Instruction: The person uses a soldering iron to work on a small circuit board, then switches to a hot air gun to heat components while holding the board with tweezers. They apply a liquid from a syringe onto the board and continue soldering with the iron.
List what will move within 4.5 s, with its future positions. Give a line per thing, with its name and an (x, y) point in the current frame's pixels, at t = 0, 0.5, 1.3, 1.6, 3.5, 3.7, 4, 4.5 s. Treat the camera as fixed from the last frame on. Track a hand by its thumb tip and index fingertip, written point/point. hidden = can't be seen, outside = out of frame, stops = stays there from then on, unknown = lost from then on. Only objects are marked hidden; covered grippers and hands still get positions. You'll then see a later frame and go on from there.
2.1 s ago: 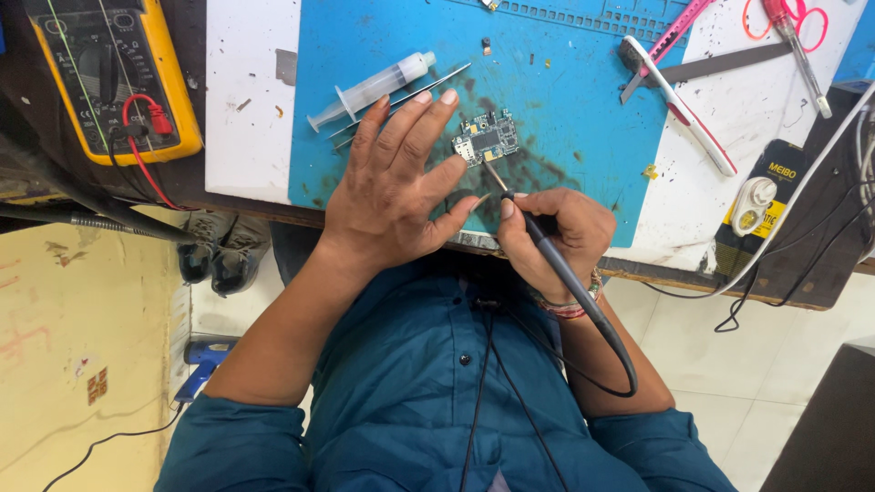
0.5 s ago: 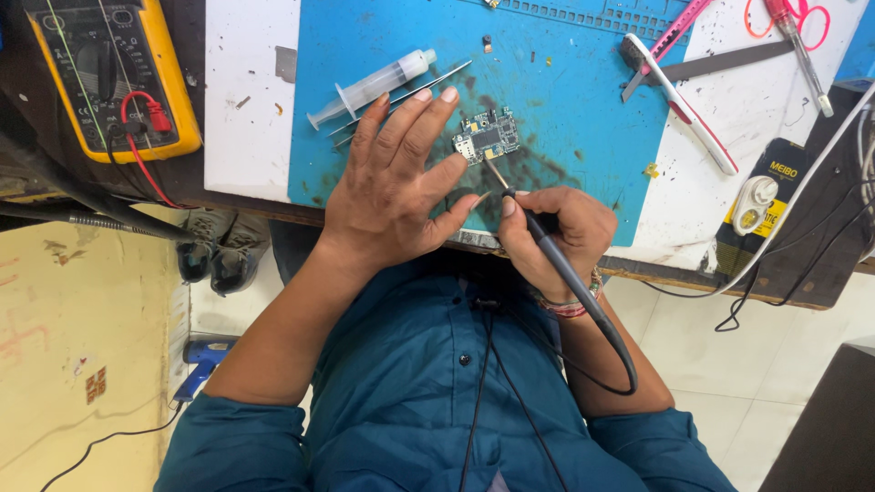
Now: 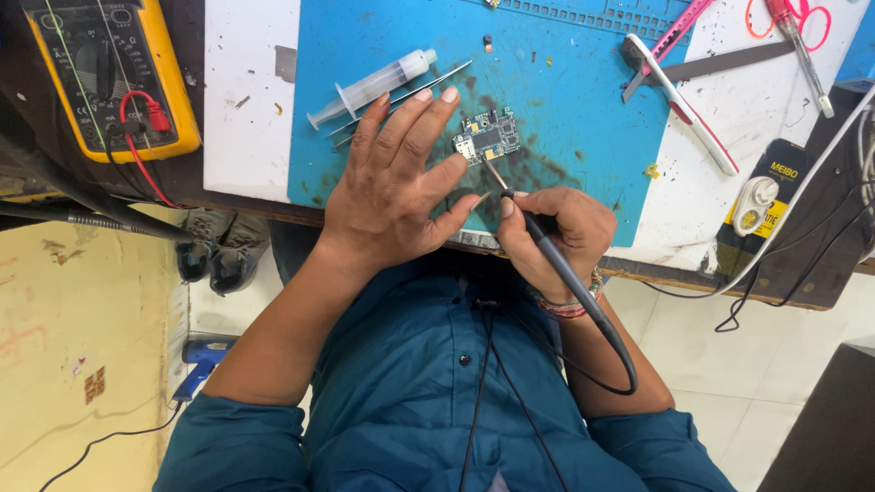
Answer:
right hand: (509, 200)/(524, 203) (508, 201)/(523, 201) (510, 199)/(526, 201) (518, 198)/(535, 202) (521, 214)/(549, 197) (516, 217)/(538, 200) (520, 216)/(542, 200) (527, 204)/(546, 184)

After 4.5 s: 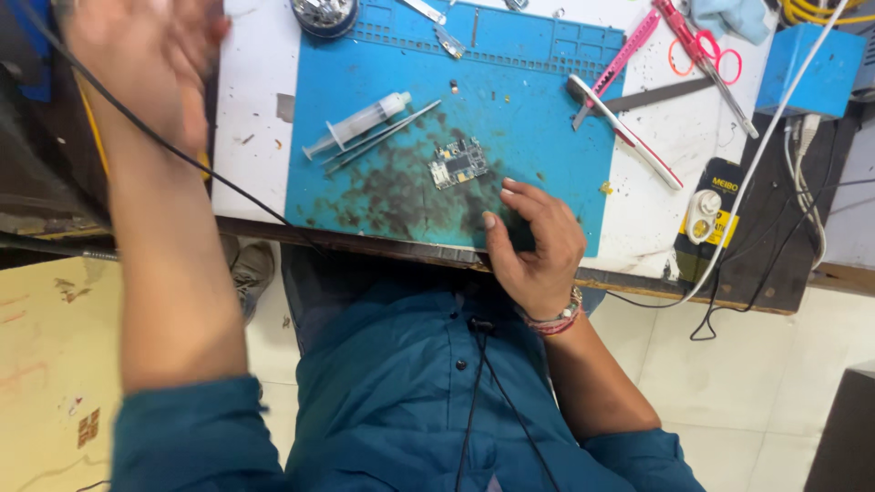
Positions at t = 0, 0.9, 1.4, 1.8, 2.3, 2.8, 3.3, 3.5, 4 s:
metal tweezers: (381, 135) (581, 138) (566, 192) (526, 216) stops
right hand: (490, 211)/(504, 192) (600, 124)/(606, 133) (528, 165)/(537, 157) (485, 191)/(494, 186) stops

